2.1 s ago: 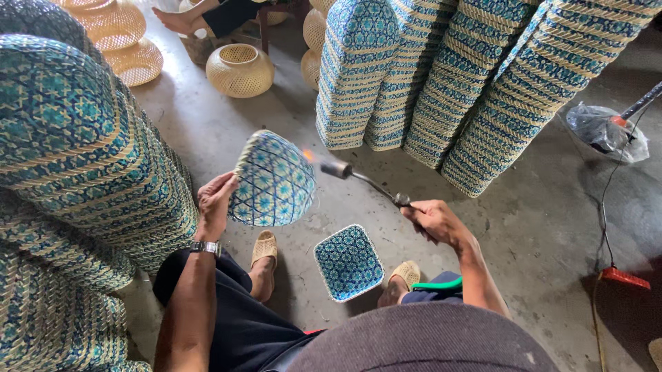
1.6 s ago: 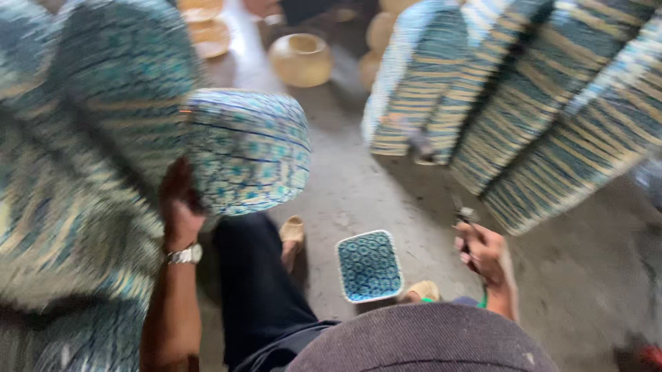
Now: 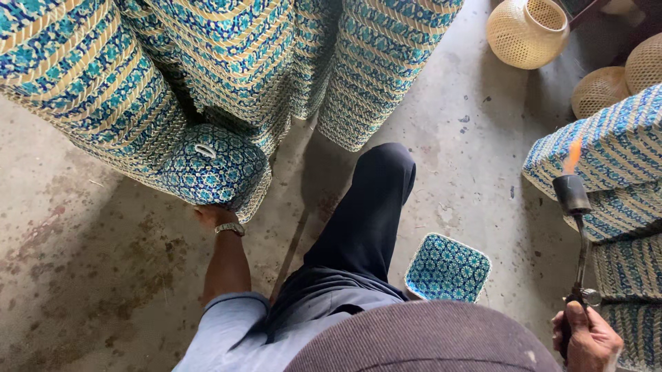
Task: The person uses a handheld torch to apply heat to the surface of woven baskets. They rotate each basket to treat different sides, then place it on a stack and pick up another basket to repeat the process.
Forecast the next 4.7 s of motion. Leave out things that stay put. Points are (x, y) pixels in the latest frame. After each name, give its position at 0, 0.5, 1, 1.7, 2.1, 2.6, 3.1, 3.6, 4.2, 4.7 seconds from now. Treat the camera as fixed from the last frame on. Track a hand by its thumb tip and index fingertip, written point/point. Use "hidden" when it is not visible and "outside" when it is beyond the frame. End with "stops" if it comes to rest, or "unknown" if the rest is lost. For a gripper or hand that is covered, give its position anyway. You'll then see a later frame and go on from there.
handheld gas torch: (582, 246) (580, 242) (558, 238) (602, 256) (603, 252) (596, 249) (610, 259) (620, 270) (661, 290) (622, 251)
blue patterned woven basket: (447, 270) (447, 270) (447, 270) (447, 270) (447, 270) (441, 258) (447, 261) (466, 258) (491, 155) (496, 157)
left hand: (188, 202)/(193, 202) (243, 178)/(196, 167) (246, 192)/(204, 164) (343, 162)/(322, 124) (471, 297)/(465, 277) (464, 300)/(451, 285) (465, 299)/(454, 295) (483, 233)/(487, 249) (517, 148)/(505, 148) (490, 106)/(474, 116)
right hand: (573, 301)/(559, 317) (571, 299)/(557, 317) (555, 294)/(544, 309) (588, 305)/(574, 314) (577, 289)/(564, 291) (571, 287)/(560, 289) (582, 294)/(569, 298) (589, 302)/(571, 309) (627, 332)/(601, 334) (623, 313)/(610, 327)

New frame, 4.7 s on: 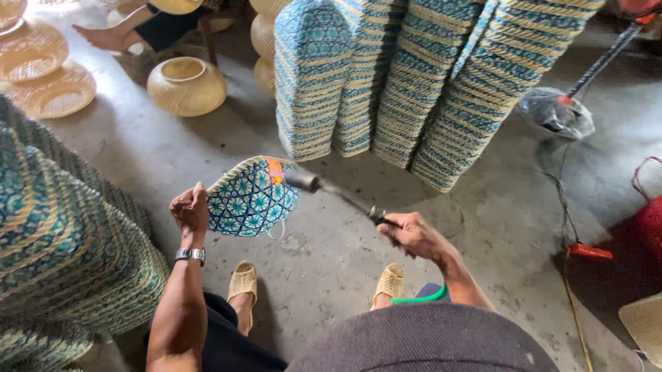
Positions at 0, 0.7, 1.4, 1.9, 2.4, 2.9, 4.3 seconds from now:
handheld gas torch: (343, 196) (357, 197) (362, 199) (345, 229) (350, 212) (360, 206) (346, 214)
blue patterned woven basket: (251, 197) (244, 198) (243, 180) (235, 169) (235, 180) (247, 193) (254, 205)
left hand: (198, 185)/(202, 197) (186, 189)/(190, 204) (207, 194)/(221, 187) (208, 197)/(219, 188) (194, 199)/(207, 195) (190, 196)/(201, 202) (211, 205)/(217, 215)
right hand: (381, 229)/(388, 239) (392, 226)/(400, 242) (394, 229)/(402, 245) (380, 252)/(391, 266) (382, 243)/(390, 257) (388, 234)/(396, 248) (379, 236)/(389, 250)

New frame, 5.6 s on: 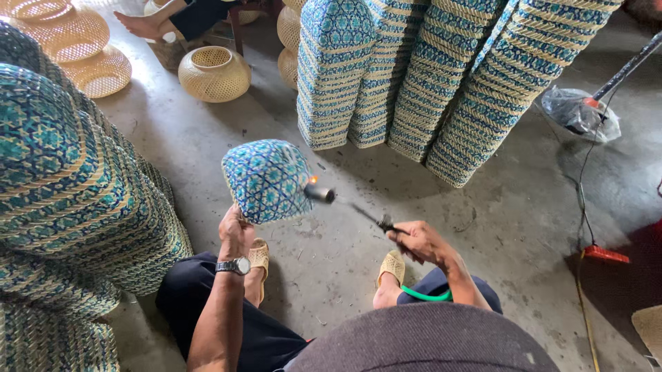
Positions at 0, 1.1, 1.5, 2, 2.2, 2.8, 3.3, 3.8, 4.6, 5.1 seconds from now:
handheld gas torch: (362, 211) (371, 180) (350, 191) (361, 187) (362, 182) (347, 157) (360, 173) (374, 163) (352, 172) (315, 229)
blue patterned woven basket: (267, 181) (278, 180) (257, 165) (249, 149) (255, 152) (287, 175) (286, 173) (314, 195) (319, 226) (296, 208)
left hand: (235, 202)/(243, 195) (250, 197)/(253, 185) (264, 204)/(268, 191) (256, 210)/(261, 192) (258, 215)/(262, 197) (277, 234)/(282, 219) (291, 233)/(294, 216) (336, 254)/(341, 228) (289, 247)/(295, 234) (276, 238)/(276, 226)
right hand: (388, 233)/(396, 245) (397, 208)/(401, 219) (384, 213)/(390, 223) (390, 211)/(398, 221) (390, 207)/(398, 218) (370, 182)/(376, 189) (381, 206)/(387, 217) (361, 201)/(370, 207) (366, 214)/(371, 210) (339, 251)/(345, 251)

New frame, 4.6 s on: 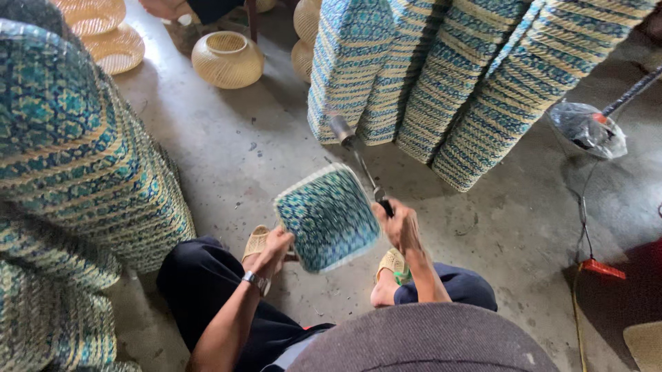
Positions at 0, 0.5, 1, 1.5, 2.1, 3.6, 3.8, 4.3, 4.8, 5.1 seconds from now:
handheld gas torch: (364, 167) (322, 220) (337, 191) (312, 215) (323, 227) (341, 188) (335, 205) (320, 205) (362, 203) (362, 198)
blue patterned woven basket: (326, 218) (304, 198) (296, 201) (290, 191) (255, 179) (263, 184) (268, 182) (288, 182) (266, 162) (275, 175)
left hand: (294, 236)/(300, 224) (282, 226)/(283, 214) (280, 228)/(279, 217) (275, 221)/(272, 211) (259, 218)/(246, 207) (266, 222)/(259, 214) (265, 221)/(258, 210) (269, 217)/(268, 209) (239, 183)/(242, 178) (240, 183)/(244, 182)
right hand: (374, 210)/(379, 207) (345, 244)/(350, 245) (353, 222)/(359, 223) (336, 235)/(341, 234) (351, 249)/(358, 251) (360, 219)/(370, 223) (358, 228)/(366, 230) (345, 230)/(350, 231) (386, 238)/(385, 245) (383, 229)/(384, 237)

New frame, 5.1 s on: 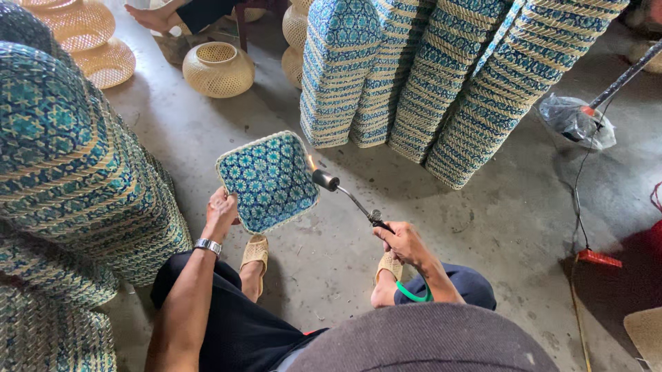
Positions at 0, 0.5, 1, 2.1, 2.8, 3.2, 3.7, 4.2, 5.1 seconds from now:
handheld gas torch: (355, 200) (350, 190) (331, 194) (386, 168) (367, 204) (363, 209) (358, 178) (357, 181) (382, 180)
blue patterned woven basket: (268, 182) (280, 192) (292, 195) (330, 211) (282, 195) (255, 172) (267, 189) (267, 189) (256, 157)
left hand: (233, 192)/(237, 191) (244, 199)/(247, 205) (259, 202)/(259, 208) (294, 218)/(286, 213) (253, 208)/(255, 206) (214, 197)/(219, 195) (232, 194)/(233, 195) (224, 192)/(228, 192) (215, 184)/(228, 171)
right hand: (377, 230)/(378, 238) (371, 222)/(374, 224) (345, 226)/(351, 228) (378, 211)/(388, 218) (394, 235)/(402, 251) (389, 236)/(399, 252) (390, 211)/(405, 226) (398, 209)/(408, 223) (414, 209)/(429, 226)

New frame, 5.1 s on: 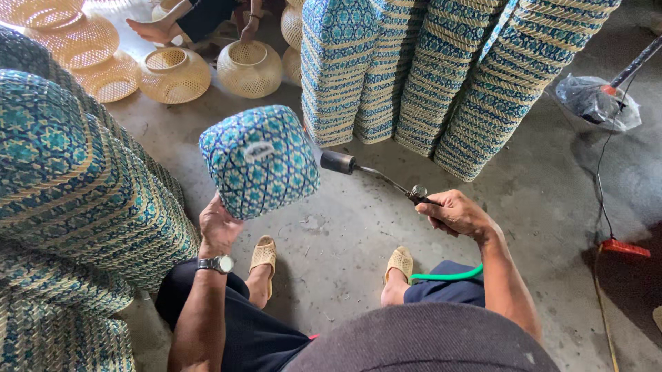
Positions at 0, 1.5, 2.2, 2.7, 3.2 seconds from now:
handheld gas torch: (385, 178) (371, 192) (348, 180) (336, 197) (360, 195)
blue patterned woven basket: (259, 161) (252, 160) (277, 179) (271, 178) (255, 169)
left hand: (220, 191)/(231, 177) (207, 187)/(215, 186) (246, 198)/(254, 195) (260, 199)/(263, 190) (223, 191)/(233, 183)
right hand: (418, 206)/(435, 223) (404, 217)/(419, 233) (382, 205)/(396, 217) (373, 223)/(385, 232) (388, 225)/(402, 238)

